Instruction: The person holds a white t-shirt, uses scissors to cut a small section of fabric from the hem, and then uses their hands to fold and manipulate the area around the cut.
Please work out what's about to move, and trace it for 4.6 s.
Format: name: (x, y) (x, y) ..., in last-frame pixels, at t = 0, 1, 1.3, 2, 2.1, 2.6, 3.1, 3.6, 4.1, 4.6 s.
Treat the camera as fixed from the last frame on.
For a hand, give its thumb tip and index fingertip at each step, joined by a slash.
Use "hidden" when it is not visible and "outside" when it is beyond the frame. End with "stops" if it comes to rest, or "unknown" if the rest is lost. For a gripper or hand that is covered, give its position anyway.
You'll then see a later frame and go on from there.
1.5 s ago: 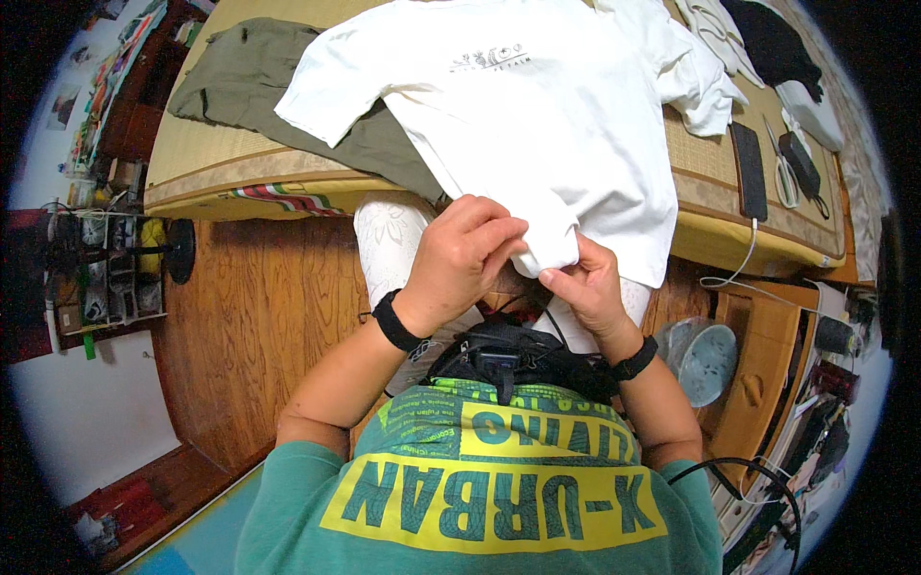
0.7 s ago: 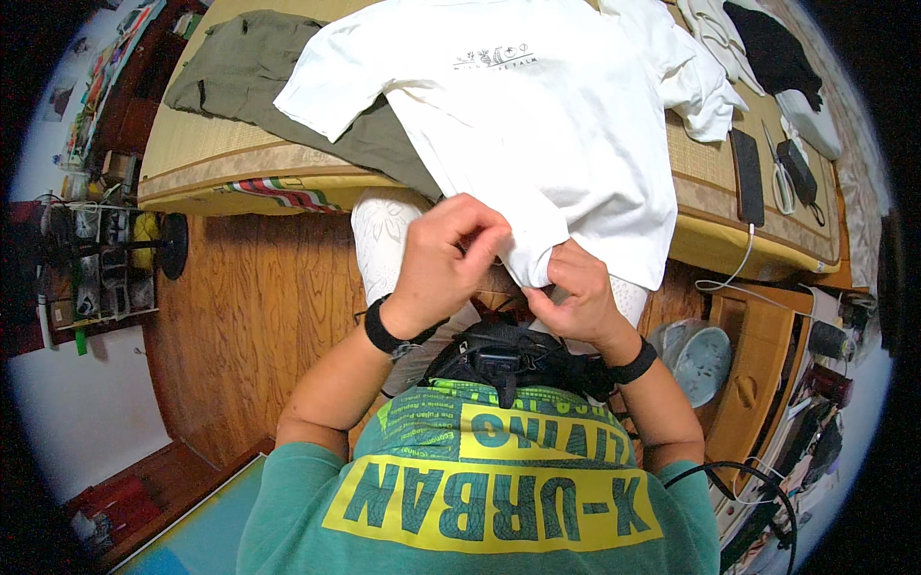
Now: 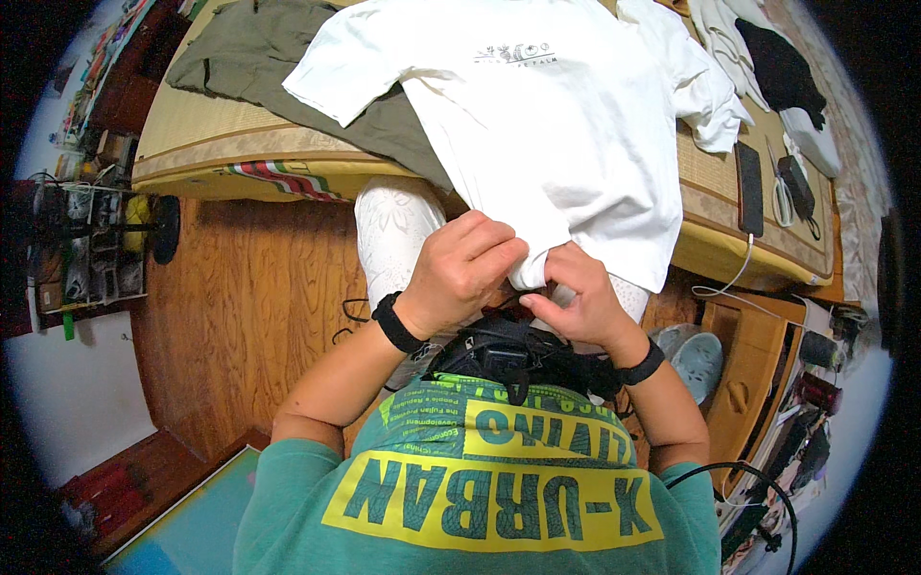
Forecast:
white t-shirt with small gray print: (535, 115) (537, 117) (536, 119) (533, 116) (534, 116) (533, 115) (526, 118) (522, 113) stops
left hand: (513, 256)/(520, 245) (520, 245)/(523, 234) (517, 256)/(532, 243) (515, 244)/(516, 234) (517, 248)/(519, 237) (468, 254)/(464, 253) (301, 302)/(302, 287) (445, 269)/(442, 279) (339, 212)/(341, 203) (311, 87)/(302, 97)
right hand: (533, 292)/(537, 280) (543, 272)/(548, 268) (540, 280)/(547, 272) (550, 273)/(559, 270) (550, 276)/(557, 274) (550, 276)/(556, 270) (605, 207)/(596, 198) (623, 203)/(613, 191) (603, 249)/(605, 222) (661, 257)/(665, 249)

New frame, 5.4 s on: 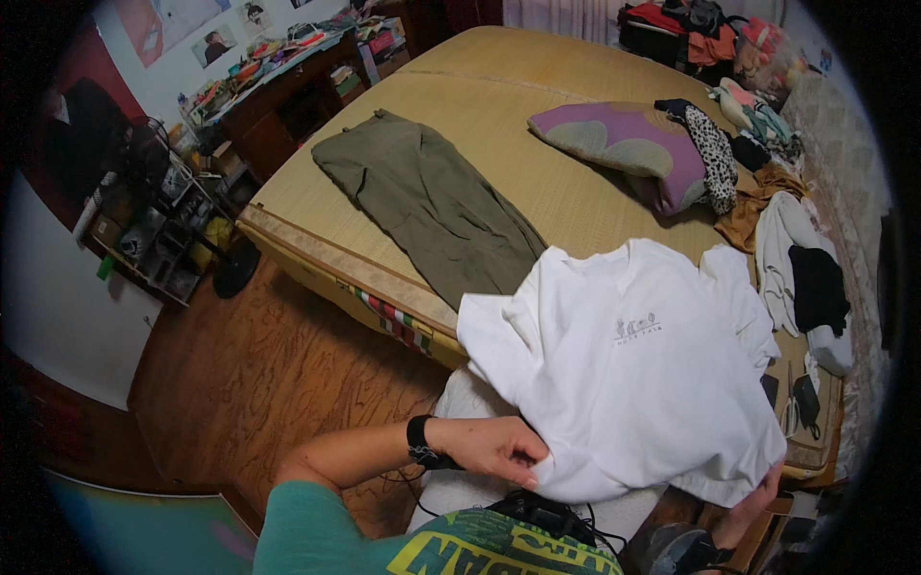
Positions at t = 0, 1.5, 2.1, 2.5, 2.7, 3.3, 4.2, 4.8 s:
white t-shirt with small gray print: (633, 377) (737, 416) (511, 227) (540, 262) stops
white t-shirt with black logo: (741, 302) (741, 302) (708, 324) (740, 332) (743, 367) (778, 333) (637, 368) (686, 361)
left hand: (551, 468)/(540, 461) (542, 327)/(545, 247) (501, 249)/(494, 214) (644, 372)/(634, 292) (692, 355)/(693, 326) (743, 240)/(750, 244) (549, 359)/(539, 339) (540, 277)/(528, 257)
right hand: (760, 452)/(763, 420) (712, 380)/(698, 353) (700, 343)/(698, 329) (800, 312)/(797, 302) (844, 294)/(837, 289) unknown

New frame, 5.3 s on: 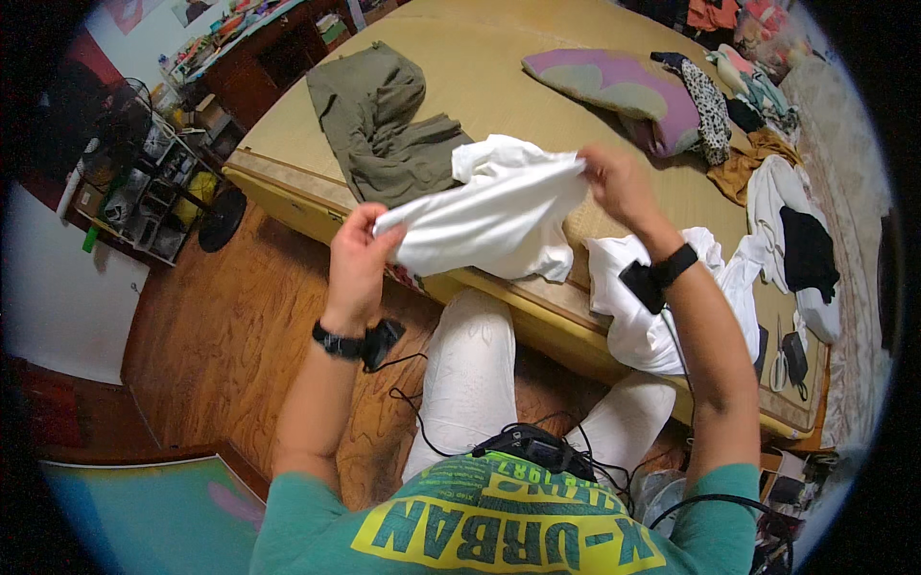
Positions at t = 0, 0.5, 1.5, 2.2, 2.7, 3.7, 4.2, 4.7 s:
white t-shirt with small gray print: (489, 213) (588, 49) (523, 228) (555, 215) (502, 194) (460, 207) (414, 201) (417, 207)
white t-shirt with black logo: (669, 302) (669, 302) (669, 302) (669, 302) (669, 302) (688, 273) (574, 236) (564, 231)
left hand: (402, 224)/(396, 213) outside (363, 279)/(367, 269) (600, 277)/(619, 278) (439, 169)/(440, 186) (433, 283)/(446, 283) (425, 286)/(434, 281) (440, 300)/(444, 289)
right hand: (592, 170)/(586, 157) outside (623, 330)/(627, 321) (579, 407)/(577, 381) (570, 351)/(573, 329) (698, 219)/(690, 218) (480, 254)/(462, 239) (494, 263)/(476, 251)

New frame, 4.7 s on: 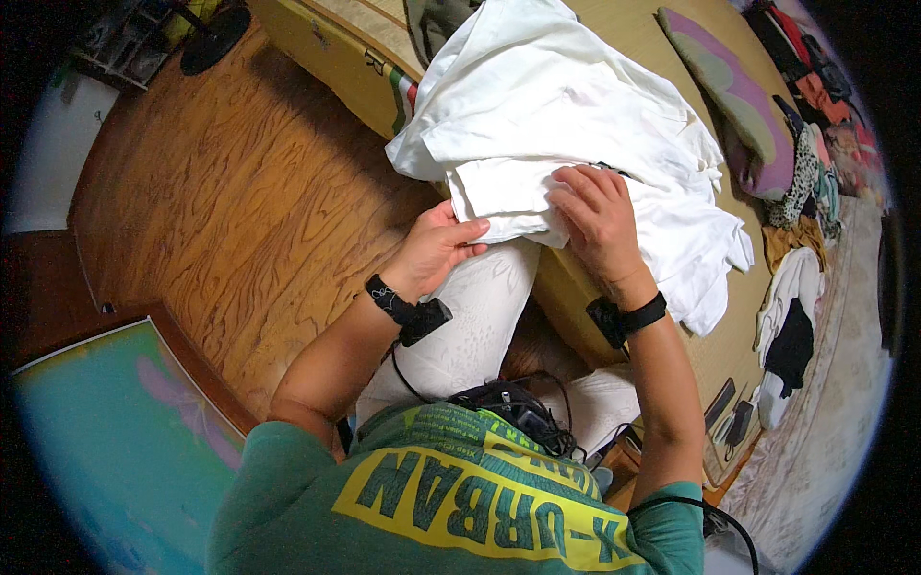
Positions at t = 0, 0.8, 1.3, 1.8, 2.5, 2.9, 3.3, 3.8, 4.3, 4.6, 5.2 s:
white t-shirt with small gray print: (504, 93) (503, 58) stops
white t-shirt with black logo: (648, 208) (617, 188) (605, 172) (591, 160) (569, 157) (575, 152) (577, 157) (577, 136) (563, 145) (596, 158) (591, 153)
left hand: (479, 218)/(486, 203) (436, 149)/(427, 131) (450, 140)/(435, 133) (498, 197)/(499, 175) (443, 162)/(447, 162) (444, 165)/(442, 157) (447, 141)/(444, 137) (431, 105)/(424, 104) (419, 112)/(414, 114) (426, 104)/(415, 109) (429, 94)/(426, 100)
right hand: (570, 208)/(559, 186) (565, 236)/(560, 221) (608, 136)/(606, 124) (605, 123)/(603, 110) (558, 106)/(560, 99) (579, 119)/(579, 102) (588, 126)/(591, 110) (567, 73)/(566, 63) (563, 73)/(570, 55) (550, 206)/(542, 185) (561, 164)/(558, 161)

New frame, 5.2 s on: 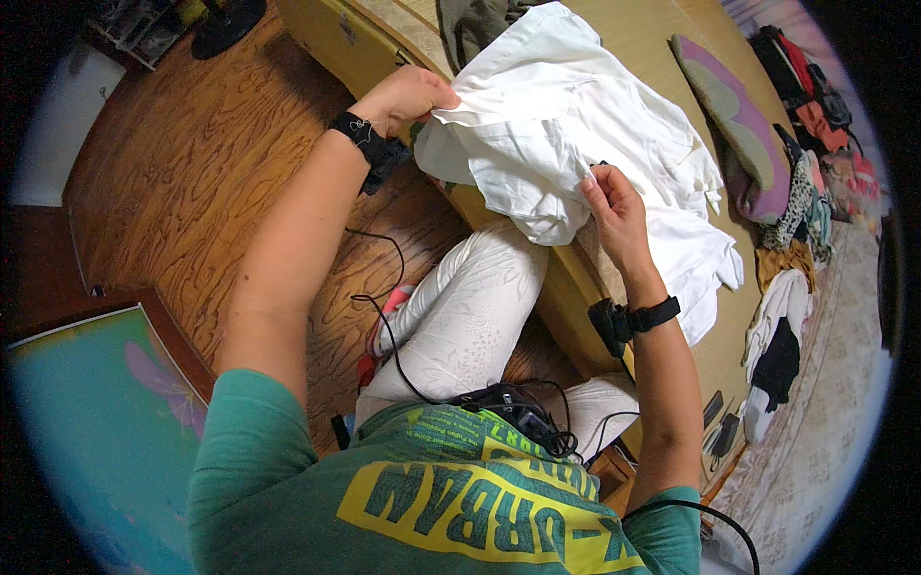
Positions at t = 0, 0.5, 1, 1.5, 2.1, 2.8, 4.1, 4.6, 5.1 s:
white t-shirt with small gray print: (535, 69) (535, 69) (500, 101) (534, 119) (529, 105) (525, 107) (521, 83) (528, 79) (540, 104)
white t-shirt with black logo: (612, 172) (627, 163) (632, 176) (693, 189) (632, 203) (633, 203) (596, 195) (597, 187) (629, 195)
left hand: (459, 100)/(454, 106) (484, 197)/(484, 199) (488, 184)/(501, 183) (531, 203)/(544, 208) (542, 233)/(550, 230) (540, 241)/(546, 231) (543, 253)/(541, 242) (541, 250)/(537, 236) (532, 249)/(535, 233)
right hand: (580, 180)/(577, 178) (634, 140)/(630, 134) (626, 167)/(617, 164) (751, 168)/(748, 159) (571, 227)/(566, 206) (572, 247)/(566, 230) (589, 115)/(590, 104) (596, 133)/(599, 121) (616, 135)/(613, 133)

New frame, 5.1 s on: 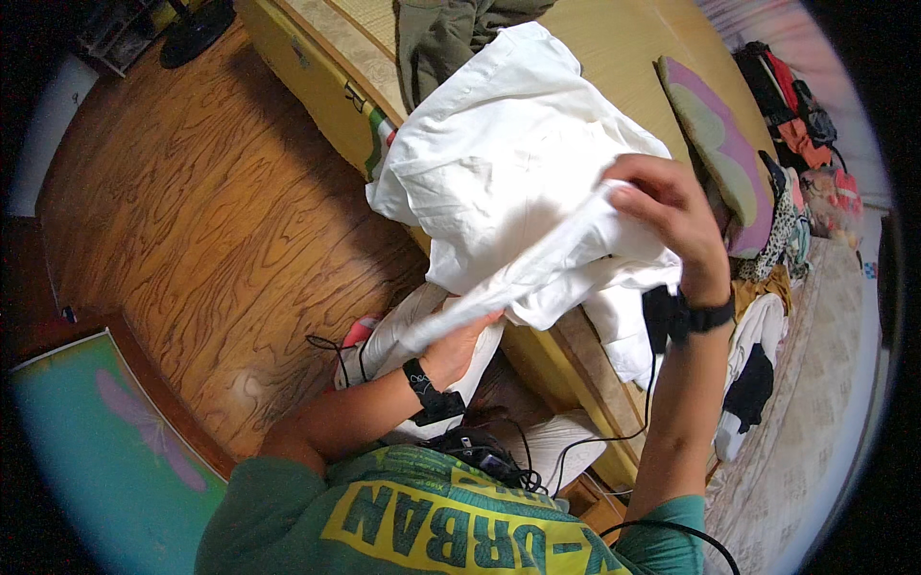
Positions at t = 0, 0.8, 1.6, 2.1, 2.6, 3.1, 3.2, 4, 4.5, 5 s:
white t-shirt with small gray print: (504, 144) (473, 126) (473, 126) (485, 126) (482, 151) (465, 135) (472, 124) stops
white t-shirt with black logo: (597, 259) (558, 236) (559, 226) (596, 252) (588, 257) (581, 250) (584, 254) (575, 249) (573, 251) (581, 258)
left hand: (490, 301)/(494, 281) (502, 310)/(496, 291) (501, 308)/(502, 289) (500, 309)/(502, 292) (489, 303)/(499, 292) (427, 250)/(432, 236) (420, 240)/(421, 226) (387, 153)/(393, 154) (412, 197)/(419, 185) (442, 273)/(446, 268)
right hand: (588, 190)/(585, 185) (557, 152)/(553, 144) (565, 110)/(569, 97) (504, 219)/(527, 170) (515, 326)/(510, 303) (511, 311)/(505, 296) stops

